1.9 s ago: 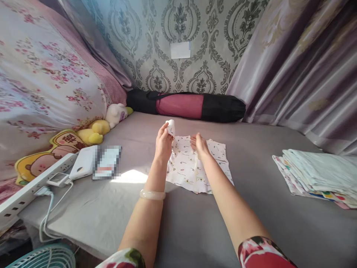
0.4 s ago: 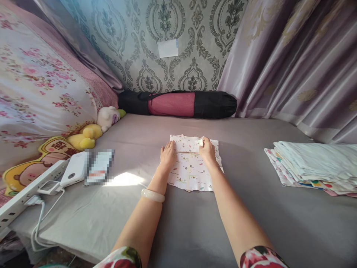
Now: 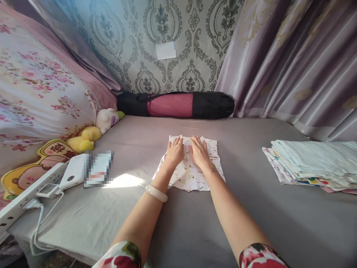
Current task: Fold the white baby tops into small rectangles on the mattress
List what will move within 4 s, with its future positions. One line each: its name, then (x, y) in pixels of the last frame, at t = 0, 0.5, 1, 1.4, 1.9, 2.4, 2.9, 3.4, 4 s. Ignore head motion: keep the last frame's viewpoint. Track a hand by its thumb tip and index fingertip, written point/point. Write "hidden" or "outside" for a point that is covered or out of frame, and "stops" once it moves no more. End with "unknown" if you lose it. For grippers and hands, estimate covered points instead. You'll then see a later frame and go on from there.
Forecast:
left hand: (181, 145)/(184, 139) (187, 146)/(183, 140) (181, 142)/(176, 137) (180, 143)/(176, 137) (189, 149)/(187, 142) (189, 150)/(186, 143) unknown
right hand: (192, 146)/(189, 139) (189, 151)/(188, 143) (190, 148)/(192, 141) (190, 148)/(192, 142) (196, 147)/(199, 140) (196, 147)/(198, 141) (188, 150)/(188, 143) (194, 164)/(194, 153) (192, 175)/(190, 162)

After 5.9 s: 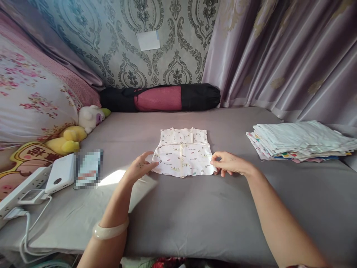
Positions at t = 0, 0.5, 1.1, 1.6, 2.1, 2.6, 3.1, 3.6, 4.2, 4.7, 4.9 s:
white patterned baby top: (184, 153) (184, 153) (183, 141) (182, 135) stops
left hand: (158, 162)/(155, 155) (161, 161)/(161, 161) (163, 140)/(165, 139) (169, 137)/(170, 133) (171, 134)/(170, 128) (170, 137)/(170, 132) (178, 136)/(179, 132) (182, 136)/(182, 132) (179, 136)/(179, 131) (177, 134)/(176, 130) (174, 134)/(172, 130)
right hand: (208, 163)/(211, 164) (211, 157)/(208, 160) (205, 147)/(203, 142) (196, 150)/(196, 135) (194, 144)/(196, 133) (195, 140)/(201, 132) (188, 135)/(188, 129) (185, 137)/(184, 132) (183, 136)/(181, 130) (185, 135)/(184, 128) (187, 134)/(186, 128)

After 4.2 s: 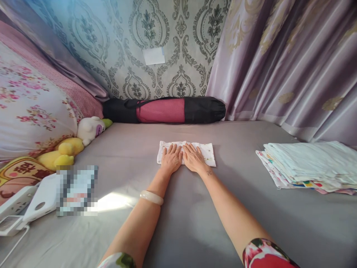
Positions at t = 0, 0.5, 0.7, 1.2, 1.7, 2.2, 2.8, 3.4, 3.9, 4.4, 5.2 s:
left hand: (181, 152)/(180, 146) (179, 151)/(178, 145) (175, 151)/(173, 145) (174, 151)/(172, 145) (170, 150)/(165, 145) (167, 148)/(164, 142) (168, 150)/(164, 145) (175, 152)/(172, 146) (177, 150)/(174, 144) (183, 155)/(182, 148) (180, 153)/(184, 148)
right hand: (184, 153)/(183, 145) (187, 152)/(186, 144) (189, 151)/(189, 144) (190, 152)/(190, 145) (195, 151)/(198, 145) (202, 147)/(205, 142) (204, 149)/(208, 145) unknown

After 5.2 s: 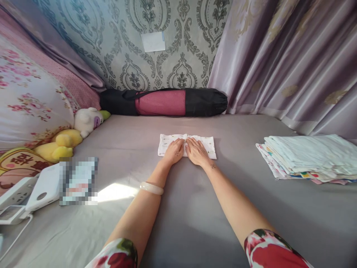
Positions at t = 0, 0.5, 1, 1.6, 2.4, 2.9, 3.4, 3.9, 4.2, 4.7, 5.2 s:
left hand: (181, 146)/(186, 140) (160, 139)/(164, 135) (156, 140)/(159, 135) (154, 140)/(157, 136) (151, 139)/(154, 135) (164, 139)/(168, 133) (179, 145)/(179, 142) (178, 144)/(179, 141) (179, 145)/(179, 141) (179, 145)/(177, 139) (172, 137)/(175, 138)
right hand: (187, 147)/(186, 140) (181, 142)/(182, 137) (179, 144)/(181, 138) (169, 144)/(173, 137) (158, 144)/(161, 137) (176, 141)/(177, 135) (183, 143)/(184, 137) (194, 142)/(195, 136) (194, 143)/(197, 138) (201, 140)/(204, 134) (202, 141)/(202, 138)

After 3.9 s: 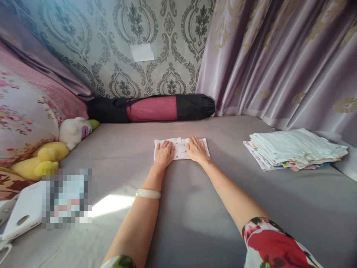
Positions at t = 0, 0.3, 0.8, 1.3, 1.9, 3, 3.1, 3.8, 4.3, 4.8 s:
white patterned baby top: (181, 149) (181, 149) (181, 149) (182, 149) (182, 149) (185, 147) (185, 147) (187, 148) (186, 157) (186, 161)
left hand: (173, 147)/(174, 144) (174, 148)/(173, 144) (174, 148)/(171, 143) (167, 142)/(169, 142) (166, 145)/(167, 141) (165, 143)/(164, 140) (164, 143)/(165, 139) (164, 147)/(166, 146) (163, 163)/(168, 161) (162, 171)/(169, 170)
right hand: (188, 144)/(189, 139) (188, 145)/(190, 140) (194, 142)/(196, 136) (196, 143)/(195, 140) (201, 143)/(195, 140) (205, 139)/(203, 138) (207, 139)/(204, 138) (209, 145)/(205, 145) (211, 158)/(206, 159) (214, 165)/(209, 167)

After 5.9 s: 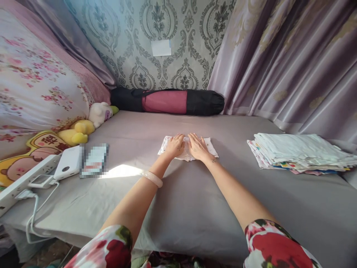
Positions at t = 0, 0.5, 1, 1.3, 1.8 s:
left hand: (183, 144)/(186, 138) (185, 146)/(187, 140) (186, 145)/(183, 139) (186, 145)/(183, 139) (178, 144)/(175, 139)
right hand: (189, 143)/(188, 137) (188, 145)/(186, 139) (191, 144)/(192, 139) (191, 145)/(192, 139) (195, 144)/(198, 139)

